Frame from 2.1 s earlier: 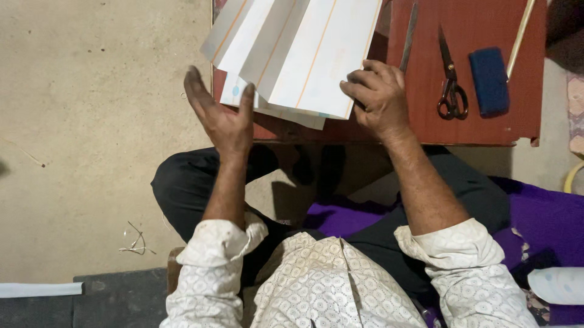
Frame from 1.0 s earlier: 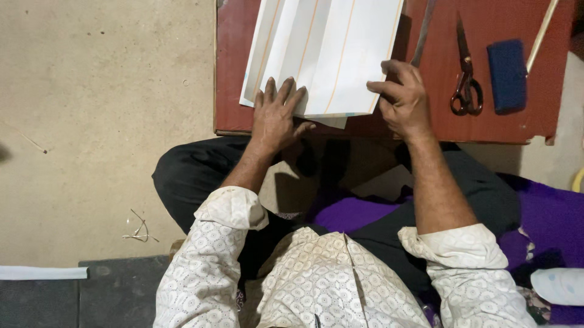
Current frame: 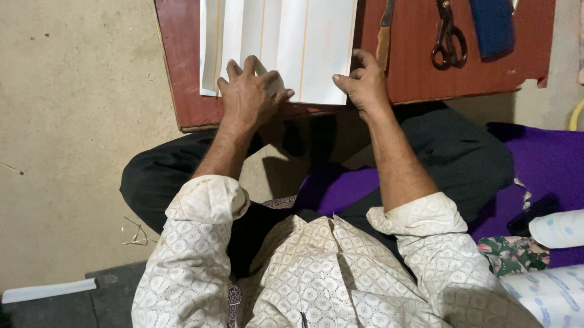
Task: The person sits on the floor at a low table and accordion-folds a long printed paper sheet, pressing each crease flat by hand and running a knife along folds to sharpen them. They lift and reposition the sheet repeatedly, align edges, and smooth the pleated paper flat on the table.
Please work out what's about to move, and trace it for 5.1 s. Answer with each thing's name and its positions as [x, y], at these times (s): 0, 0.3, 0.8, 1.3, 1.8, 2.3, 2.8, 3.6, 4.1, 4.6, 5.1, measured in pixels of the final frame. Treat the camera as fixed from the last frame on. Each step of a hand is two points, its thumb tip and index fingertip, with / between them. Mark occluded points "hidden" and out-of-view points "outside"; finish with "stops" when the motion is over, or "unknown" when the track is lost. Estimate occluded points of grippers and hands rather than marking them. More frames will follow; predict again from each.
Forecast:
pleated printed paper sheet: [278, 50] [277, 48] [276, 35] [276, 35] [280, 37] [279, 38] [281, 41] [278, 38] [277, 40] [271, 38] [269, 37]
left hand: [289, 96]/[274, 80] [280, 89]/[275, 63] [272, 112]/[262, 63] [273, 104]/[266, 72] [247, 93]/[226, 58] [256, 98]/[224, 73] [248, 110]/[219, 77] [217, 99]/[203, 73] [215, 108]/[202, 77] [211, 105]/[194, 76] [219, 106]/[185, 73]
right hand: [336, 79]/[354, 52] [335, 81]/[354, 48] [335, 61]/[356, 23] [336, 61]/[344, 48] [343, 73]/[354, 55] [340, 78]/[353, 57] [262, 132]/[258, 86] [246, 128]/[225, 84] [242, 130]/[227, 82] [243, 136]/[241, 87] [248, 135]/[256, 85]

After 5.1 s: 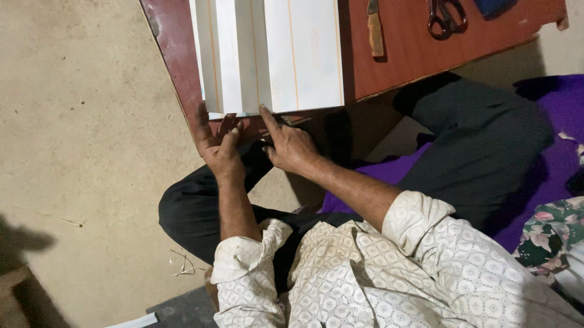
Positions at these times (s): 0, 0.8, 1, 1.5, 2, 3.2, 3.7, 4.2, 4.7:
left hand: [235, 130]/[199, 107] [256, 111]/[230, 100] [256, 109]/[231, 96] [254, 97]/[227, 86] [253, 96]/[225, 84] [312, 148]/[279, 117] [284, 135]/[237, 110] [274, 129]/[224, 105] [301, 138]/[260, 103]
right hand: [267, 151]/[266, 102] [293, 151]/[293, 106] [310, 135]/[308, 106] [333, 101]/[323, 83] [335, 97]/[326, 80] [332, 95]/[329, 80] stops

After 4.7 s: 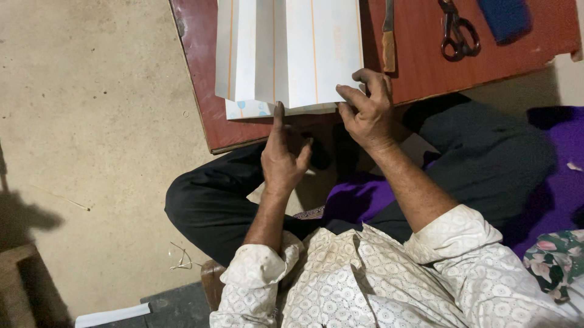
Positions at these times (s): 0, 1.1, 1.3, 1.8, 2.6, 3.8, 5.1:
pleated printed paper sheet: [289, 55] [293, 51] [292, 52] [289, 58] [292, 62] [292, 63] [263, 50]
left hand: [308, 142]/[272, 106] [308, 142]/[274, 103] [320, 146]/[290, 103] [348, 151]/[333, 101] [338, 156]/[315, 112] [264, 127]/[250, 110] [262, 106]/[263, 94]
right hand: [341, 103]/[339, 88] [343, 101]/[356, 72] [343, 102]/[356, 72] [345, 101]/[355, 73] [345, 95]/[358, 68] [350, 83]/[354, 71] [350, 27]/[347, 17]

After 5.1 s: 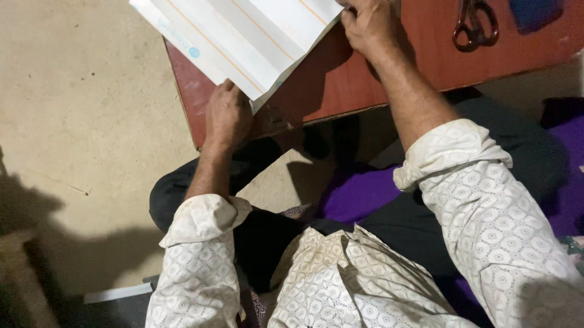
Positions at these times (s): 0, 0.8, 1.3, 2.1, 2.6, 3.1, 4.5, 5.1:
pleated printed paper sheet: [246, 38] [247, 39] [253, 46] [258, 60] [253, 56] [297, 70] [279, 62] [293, 68]
left hand: [246, 100]/[248, 86] [196, 72]/[181, 75] [211, 46]/[157, 41] [246, 85]/[186, 52] [223, 83]/[211, 74] [212, 74]/[205, 69] [272, 93]/[266, 65] [285, 97]/[280, 67]
right hand: [343, 10]/outside [333, 38]/[342, 32] [335, 62]/[332, 48] [334, 66]/[331, 53] [336, 65]/[348, 27] [371, 23]/[367, 13] [310, 41]/[324, 12] [321, 59]/[337, 32]

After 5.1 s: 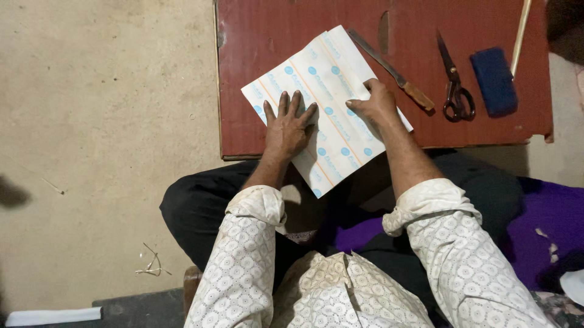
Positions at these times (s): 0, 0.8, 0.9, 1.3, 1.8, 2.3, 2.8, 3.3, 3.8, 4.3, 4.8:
pleated printed paper sheet: [324, 108] [317, 101] [314, 98] [311, 89] [301, 82] [300, 81] [308, 97] [304, 92] [316, 101] [320, 81] [301, 72]
left hand: [314, 128]/[315, 104] [302, 129]/[301, 104] [300, 128]/[301, 101] [300, 121]/[304, 109] [283, 114]/[282, 107] [271, 101]/[256, 76] [267, 100]/[254, 84] [263, 99]/[261, 88] [264, 98]/[260, 85] [292, 108]/[294, 96] [296, 112]/[296, 96]
right hand: [348, 105]/[361, 88] [339, 94]/[349, 80] [342, 94]/[351, 82] [325, 98]/[324, 102] [293, 105]/[290, 77] [293, 104]/[291, 85] [326, 70]/[347, 46] [319, 118]/[332, 80] [388, 137]/[407, 122] [400, 69]/[407, 57] [299, 58]/[275, 48]

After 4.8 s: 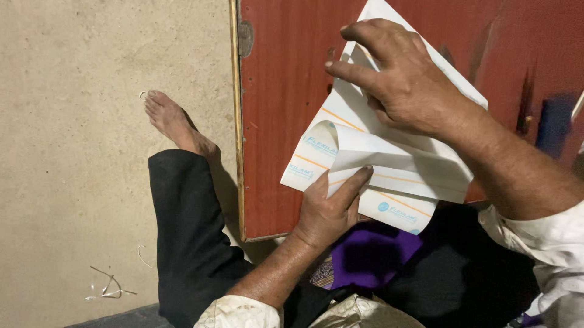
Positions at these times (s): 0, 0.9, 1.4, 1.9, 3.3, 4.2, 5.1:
pleated printed paper sheet: [379, 128] [388, 130] [386, 122] [387, 122] [390, 123] [388, 129] [392, 127]
left hand: [359, 185]/[370, 170] [355, 180]/[362, 161] [351, 180]/[358, 160] [353, 175]/[354, 153] [356, 186]/[361, 173] [360, 191]/[368, 180] [356, 184]/[351, 173]
right hand: [370, 91]/[338, 71] [355, 109]/[346, 85] [360, 136]/[356, 120] [350, 128]/[346, 115] [345, 124]/[339, 111] [344, 121]/[337, 110] [342, 120]/[339, 108]

